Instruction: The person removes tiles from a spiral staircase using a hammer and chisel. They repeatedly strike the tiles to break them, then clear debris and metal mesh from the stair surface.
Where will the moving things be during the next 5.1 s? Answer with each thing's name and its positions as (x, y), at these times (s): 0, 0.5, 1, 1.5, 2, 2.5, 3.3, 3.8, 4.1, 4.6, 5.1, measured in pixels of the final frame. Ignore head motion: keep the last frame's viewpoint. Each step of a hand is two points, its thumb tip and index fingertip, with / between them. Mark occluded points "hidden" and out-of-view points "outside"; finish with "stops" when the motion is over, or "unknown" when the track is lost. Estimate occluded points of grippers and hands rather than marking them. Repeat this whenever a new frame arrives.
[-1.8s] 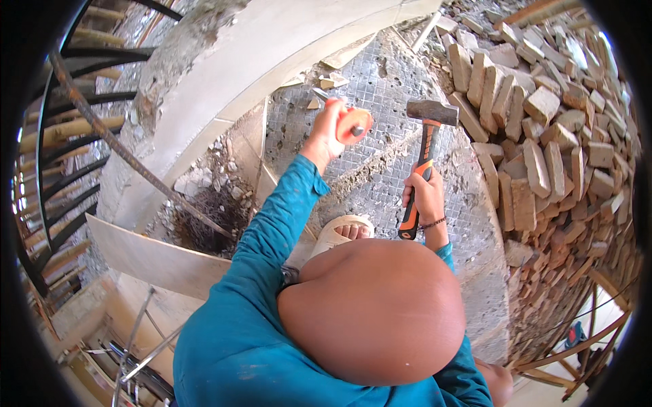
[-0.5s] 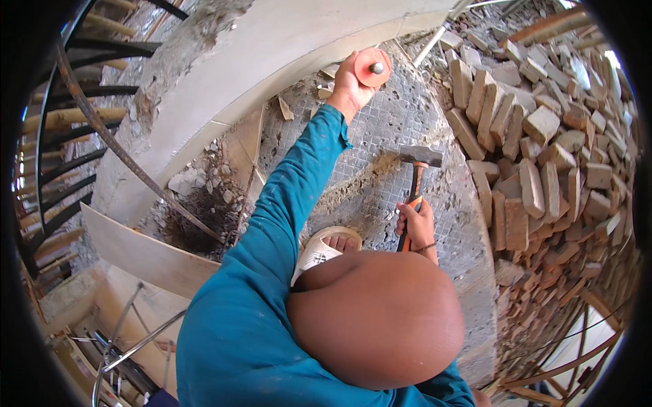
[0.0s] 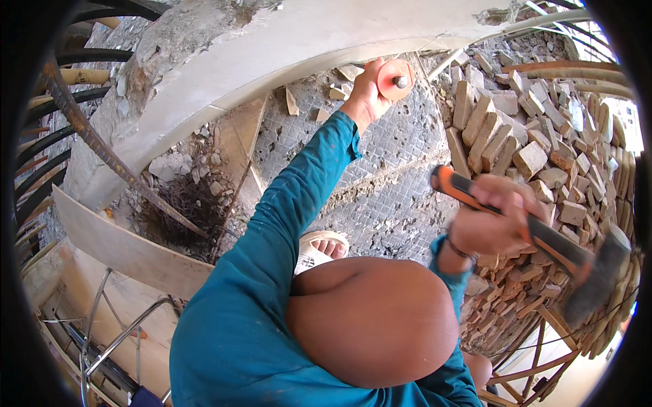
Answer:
sledge hammer with orange and black handle: (545, 239) (445, 157) (407, 159) (497, 183) (430, 136) (440, 194) (448, 195) (413, 129) (416, 176) (500, 195) (397, 142)
chisel with orange hand guard: (393, 79) (393, 76) (398, 88) (416, 67) (409, 82) (406, 106) (384, 83) (387, 75) (388, 86) (379, 65) (388, 83)
left hand: (379, 57)/(391, 60) (381, 54)/(394, 57) (384, 65)/(394, 73) (405, 48)/(415, 51) (400, 61)/(415, 65) (403, 81)/(404, 85) (373, 59)/(386, 61) (381, 55)/(398, 59) (374, 64)/(391, 64) (367, 47)/(380, 46) (377, 59)/(392, 66)
right hand: (517, 203)/(528, 195) (414, 171)/(417, 168) (392, 181)/(396, 179) (462, 189)/(468, 183) (408, 156)/(410, 159) (416, 203)/(419, 201) (422, 206)/(423, 205) (394, 148)/(396, 151) (396, 192)/(397, 192) (462, 197)/(466, 192) (388, 168)/(391, 170)

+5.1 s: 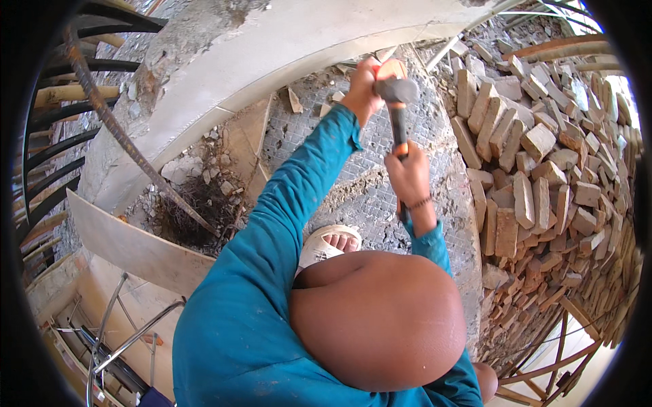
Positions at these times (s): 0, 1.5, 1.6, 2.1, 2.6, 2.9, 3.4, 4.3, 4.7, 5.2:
sledge hammer with orange and black handle: (398, 127) (428, 191) (432, 193) (423, 202) (420, 208) stops
chisel with orange hand guard: (385, 73) (381, 107) (384, 85) (383, 161) (355, 205) stops
long pointed beige tile shard: (385, 54) (385, 54) (385, 54) (385, 54) (385, 54) (385, 54) (390, 55) (421, 161) (430, 217) (419, 206)
squarish beige tile shard: hidden (392, 80) (392, 80) (392, 80) (392, 80) (392, 80) (380, 76) (363, 70) (404, 130) (424, 237)
left hand: (372, 53)/(388, 59) (381, 80)/(384, 92) (383, 61)/(389, 69) (395, 160)/(386, 164) (396, 70)/(398, 65) (384, 52)/(379, 51) (399, 86)/(399, 78) (362, 77)/(364, 65) (409, 141)/(408, 137) (453, 227)/(432, 227)
right hand: (393, 155)/(397, 158) (408, 208)/(409, 206) (412, 208)/(413, 206) (413, 211)/(412, 212) (422, 165)/(425, 166) (399, 156)/(401, 153) (408, 64)/(411, 62) (446, 192)/(447, 180) (446, 242)/(443, 241) (435, 251)/(432, 245)

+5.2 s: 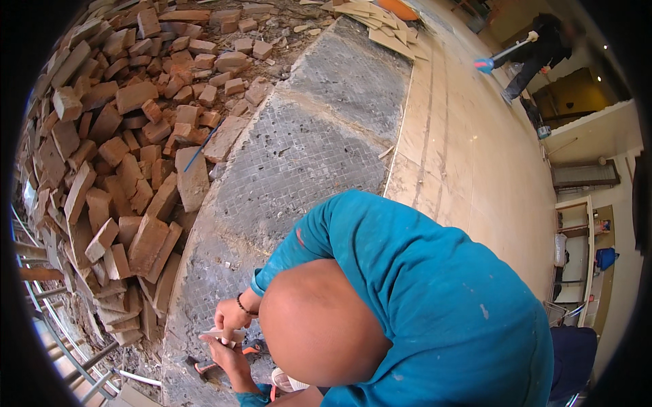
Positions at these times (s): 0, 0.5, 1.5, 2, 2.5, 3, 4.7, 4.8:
long pointed beige tile shard: (216, 334) (216, 299) hidden hidden hidden hidden hidden hidden
squarish beige tile shard: (228, 343) (229, 316) hidden hidden hidden hidden hidden hidden
left hand: (200, 336)/(216, 326) (210, 314)/(216, 308) outside (211, 401)/(204, 405) (225, 406)/outside outside outside outside
right hand: (226, 343)/(225, 333) (224, 318)/(215, 304) (248, 219)/(241, 213) (244, 275)/(240, 271) (243, 287)/(239, 282) (245, 292)/(241, 288) (233, 284)/(229, 278) (236, 283)/(231, 274)

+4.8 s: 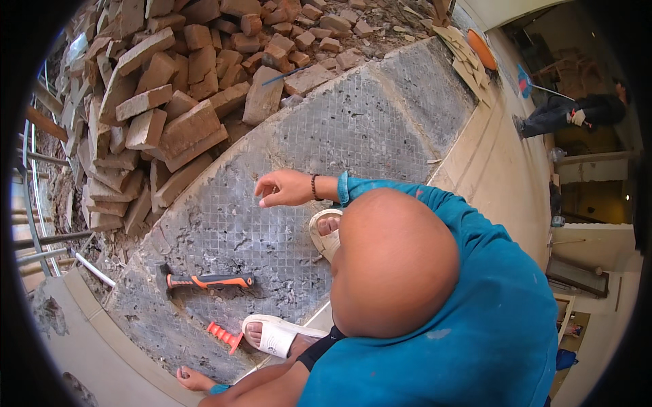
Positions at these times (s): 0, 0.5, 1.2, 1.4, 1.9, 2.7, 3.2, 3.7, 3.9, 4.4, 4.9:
long rusty steel rod: hidden hidden hidden hidden hidden hidden hidden hidden hidden outside (148, 404)
left hand: (181, 367)/(174, 372) (155, 331)/(147, 328) (158, 312)/(154, 306) (180, 322)/(175, 320) (244, 368)/(243, 368) outside unknown
right hand: (263, 205)/(260, 196) (230, 219)/(236, 224) (404, 78)/(401, 77) (399, 41)/(389, 44) (183, 246)/(181, 245) (228, 330)/(226, 320) (209, 303)/(204, 296) (185, 340)/(172, 327) (167, 348)/(156, 330) (197, 308)/(190, 293) (220, 272)/(204, 248)

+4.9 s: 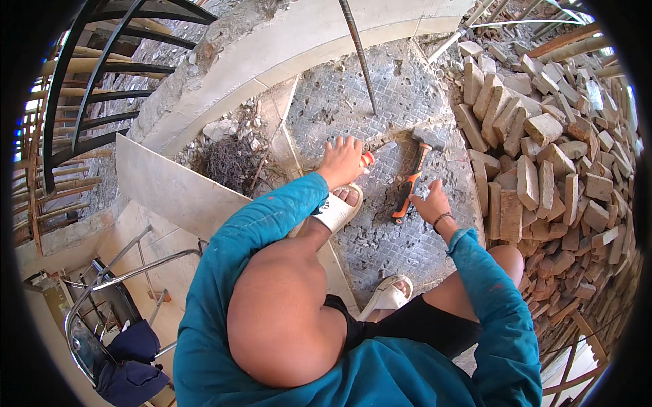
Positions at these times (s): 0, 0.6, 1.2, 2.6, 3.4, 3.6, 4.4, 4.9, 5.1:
sledge hammer with orange and black handle: (416, 173) (423, 167) (391, 173) (333, 154) (330, 159) (347, 162) (340, 162) (347, 164) (335, 160)
chisel with orange hand guard: (366, 159) (356, 147) (322, 118) stops
left hand: (362, 169)/(355, 149) (359, 149)/(360, 156) (322, 103)/(318, 108) (327, 100)/(331, 113) (326, 104)/(326, 123) (326, 106)/(325, 125) (326, 106)/(327, 121) (324, 106)/(326, 124) (322, 106)/(316, 124)
right hand: (411, 194)/(431, 186) (417, 162)/(416, 161) (375, 177)/(381, 178) (323, 153)/(327, 154) (327, 159)/(329, 161) (331, 161)/(333, 163) (330, 160)/(330, 164) (333, 159)/(334, 163) (322, 158)/(323, 161)

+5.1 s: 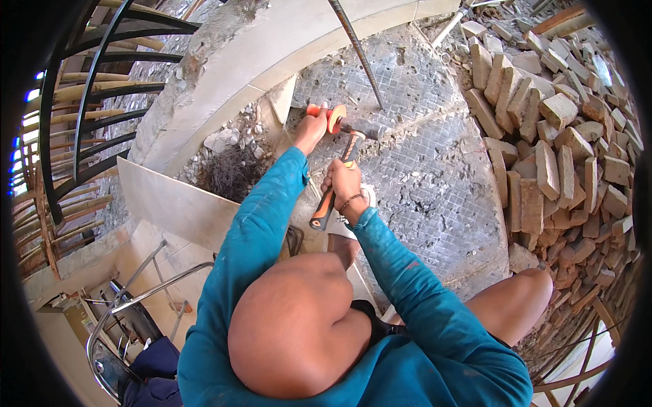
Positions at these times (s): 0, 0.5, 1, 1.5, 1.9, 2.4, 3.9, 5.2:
sledge hammer with orange and black handle: (343, 163) (372, 174) (407, 171) (412, 172) (417, 179) (414, 175) (413, 176) (360, 164)
chisel with orange hand guard: (323, 114) (322, 115) (315, 127) (372, 132) (336, 160) (336, 160) (311, 145) (319, 132)
left hand: (325, 104)/(321, 123) (327, 108)/(329, 121) (321, 120)/(322, 132) (377, 135)/(374, 148) (295, 118)/(295, 130) (276, 110)/(279, 112) (318, 133)/(318, 142) (324, 121)/(324, 136)
right hand: (330, 161)/(332, 164) (359, 174)/(362, 179) (396, 169)/(398, 173) (402, 169)/(403, 174) (406, 178)/(414, 182) (402, 179)/(412, 183) (402, 179)/(411, 180) (358, 182)/(365, 173)

